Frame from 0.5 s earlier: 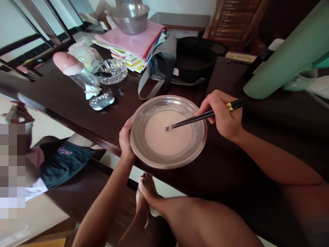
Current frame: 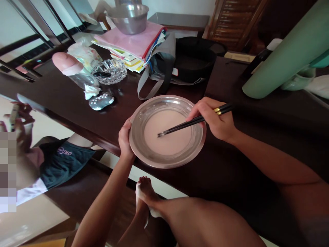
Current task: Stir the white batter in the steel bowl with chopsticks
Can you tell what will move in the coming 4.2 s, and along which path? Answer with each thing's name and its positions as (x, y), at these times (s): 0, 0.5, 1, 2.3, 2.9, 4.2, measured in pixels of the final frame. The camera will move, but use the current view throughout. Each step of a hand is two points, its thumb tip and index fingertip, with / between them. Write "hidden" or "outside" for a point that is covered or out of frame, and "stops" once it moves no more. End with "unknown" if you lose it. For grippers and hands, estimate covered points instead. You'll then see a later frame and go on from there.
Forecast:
black chopsticks with gold bands: (195, 121) (198, 113) (202, 120) (193, 114) (191, 124) (201, 122)
right hand: (199, 103)/(190, 120) (200, 101)/(190, 116) (206, 94)/(195, 110) (197, 102)/(189, 116) (197, 105)/(190, 122) (206, 98)/(195, 117)

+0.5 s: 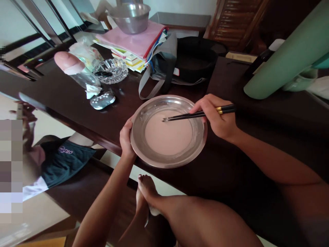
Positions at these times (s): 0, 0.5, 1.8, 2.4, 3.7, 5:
black chopsticks with gold bands: (199, 114) (203, 120) (195, 115) (192, 124) (203, 122) (194, 118)
right hand: (202, 101)/(192, 116) (208, 95)/(196, 110) (198, 102)/(191, 117) (198, 105)/(191, 122) (208, 99)/(196, 117) (198, 107)/(190, 122)

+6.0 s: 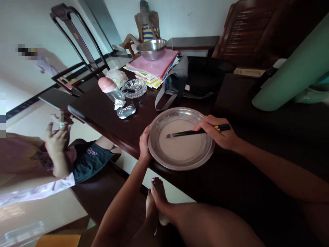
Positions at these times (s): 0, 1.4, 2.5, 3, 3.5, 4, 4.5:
black chopsticks with gold bands: (198, 132) (200, 133) (198, 132) (207, 128) (203, 133) (205, 127) (207, 132)
right hand: (203, 124)/(197, 133) (205, 119)/(200, 132) (203, 121)/(197, 133) (208, 117)/(201, 130) (206, 119)/(199, 132) (206, 118)/(200, 129) (208, 117)/(201, 132)

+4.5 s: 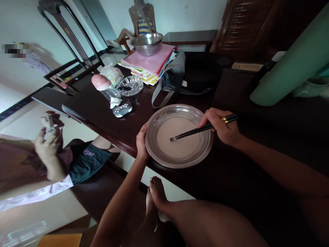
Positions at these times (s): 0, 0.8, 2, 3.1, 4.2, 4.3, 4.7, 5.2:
black chopsticks with gold bands: (204, 128) (196, 129) (208, 124) (209, 126) (205, 128) (196, 130) (195, 127) (206, 127)
right hand: (204, 113)/(198, 129) (199, 118)/(193, 130) (209, 110)/(200, 125) (209, 111)/(200, 126) (206, 113)/(199, 129) (199, 119)/(194, 131) (198, 119)/(192, 129) (206, 113)/(198, 127)

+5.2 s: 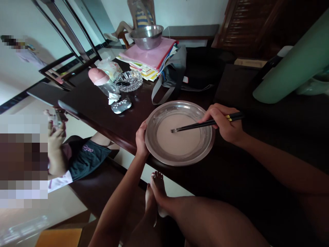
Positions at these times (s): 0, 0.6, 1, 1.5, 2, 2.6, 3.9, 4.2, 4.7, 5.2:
black chopsticks with gold bands: (207, 123) (203, 121) (210, 122) (206, 127) (199, 123) (202, 128) (212, 120) (206, 120) (210, 123) (197, 122)
right hand: (208, 109)/(199, 124) (205, 111)/(198, 123) (212, 107)/(203, 123) (207, 113)/(200, 129) (202, 115)/(196, 126) (205, 113)/(198, 129) (213, 105)/(204, 122) (208, 109)/(201, 123) (212, 105)/(205, 123) (203, 113)/(197, 124)

